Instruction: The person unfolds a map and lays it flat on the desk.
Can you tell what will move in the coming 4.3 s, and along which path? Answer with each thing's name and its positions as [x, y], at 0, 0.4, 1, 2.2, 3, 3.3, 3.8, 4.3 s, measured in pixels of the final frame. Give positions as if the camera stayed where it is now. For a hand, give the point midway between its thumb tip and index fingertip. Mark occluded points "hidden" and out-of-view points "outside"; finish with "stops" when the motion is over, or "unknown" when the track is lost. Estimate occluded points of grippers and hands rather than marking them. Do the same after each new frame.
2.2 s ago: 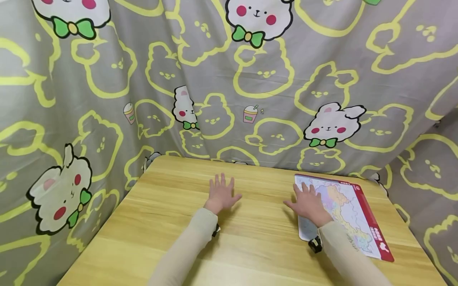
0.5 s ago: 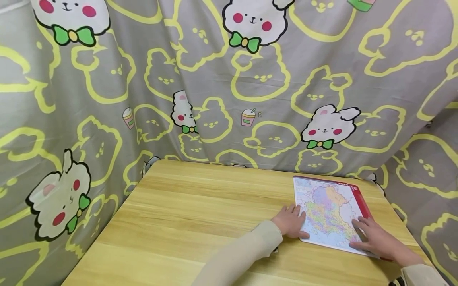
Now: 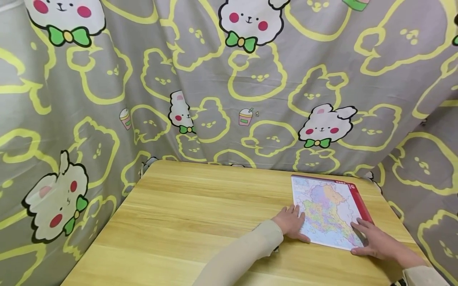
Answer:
colorful map with red border: [333, 212] [331, 211] [321, 209] [299, 204] [287, 202] [282, 202] [273, 202] [267, 201]
right hand: [354, 240] [352, 241] [345, 240] [324, 234] [313, 232] [308, 232] [300, 231] [292, 230]

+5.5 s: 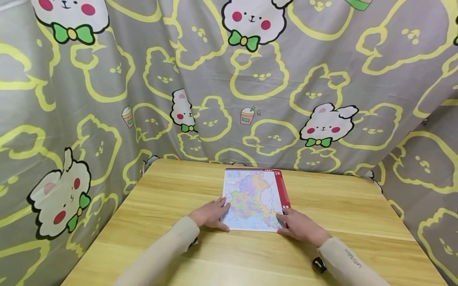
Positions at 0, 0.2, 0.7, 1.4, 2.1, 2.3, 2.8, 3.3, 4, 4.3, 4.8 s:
colorful map with red border: [255, 199] [253, 198] [248, 197] [247, 198] [247, 198] [247, 198] [247, 198] [248, 200] [247, 204] stops
right hand: [279, 225] [276, 225] [270, 224] [269, 223] [272, 222] [273, 222] unknown

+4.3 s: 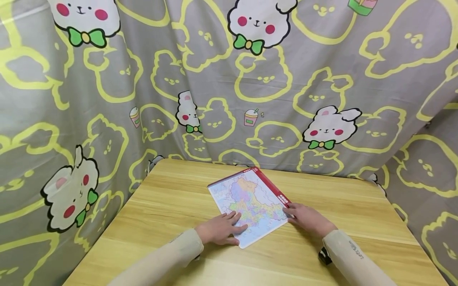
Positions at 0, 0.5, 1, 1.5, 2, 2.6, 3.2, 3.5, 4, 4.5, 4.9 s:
right hand: [287, 216] [287, 212] [287, 208] [288, 202] [288, 205] [281, 223] [264, 241] [261, 245] [262, 244] [265, 241] [269, 240]

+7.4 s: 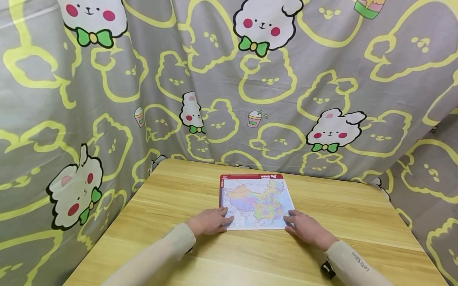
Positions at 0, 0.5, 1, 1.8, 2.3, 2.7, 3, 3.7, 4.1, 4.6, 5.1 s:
left hand: [230, 227] [233, 230] [237, 232] [242, 238] unknown
right hand: [286, 226] [288, 224] [289, 221] [291, 218] [293, 216] [295, 215] [296, 214] [298, 210] [298, 207] [299, 205] [294, 213]

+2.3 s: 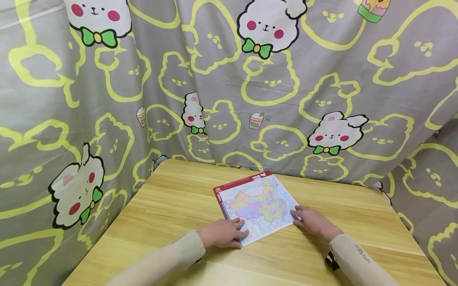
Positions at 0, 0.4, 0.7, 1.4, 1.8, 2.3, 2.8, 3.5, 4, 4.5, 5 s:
right hand: [294, 219] [296, 218] [297, 216] [299, 212] [300, 209] [300, 207] [295, 215] [275, 243] [270, 251] stops

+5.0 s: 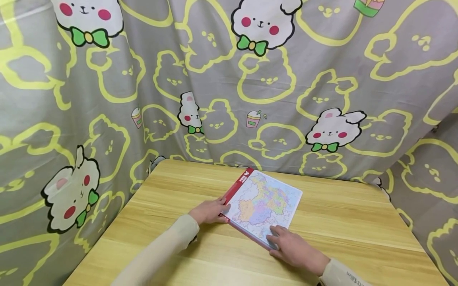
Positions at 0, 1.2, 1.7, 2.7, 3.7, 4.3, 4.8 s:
colorful map with red border: [261, 207] [260, 204] [258, 202] [259, 200] [258, 197] stops
right hand: [269, 247] [273, 242] [274, 238] [279, 232] [280, 228] stops

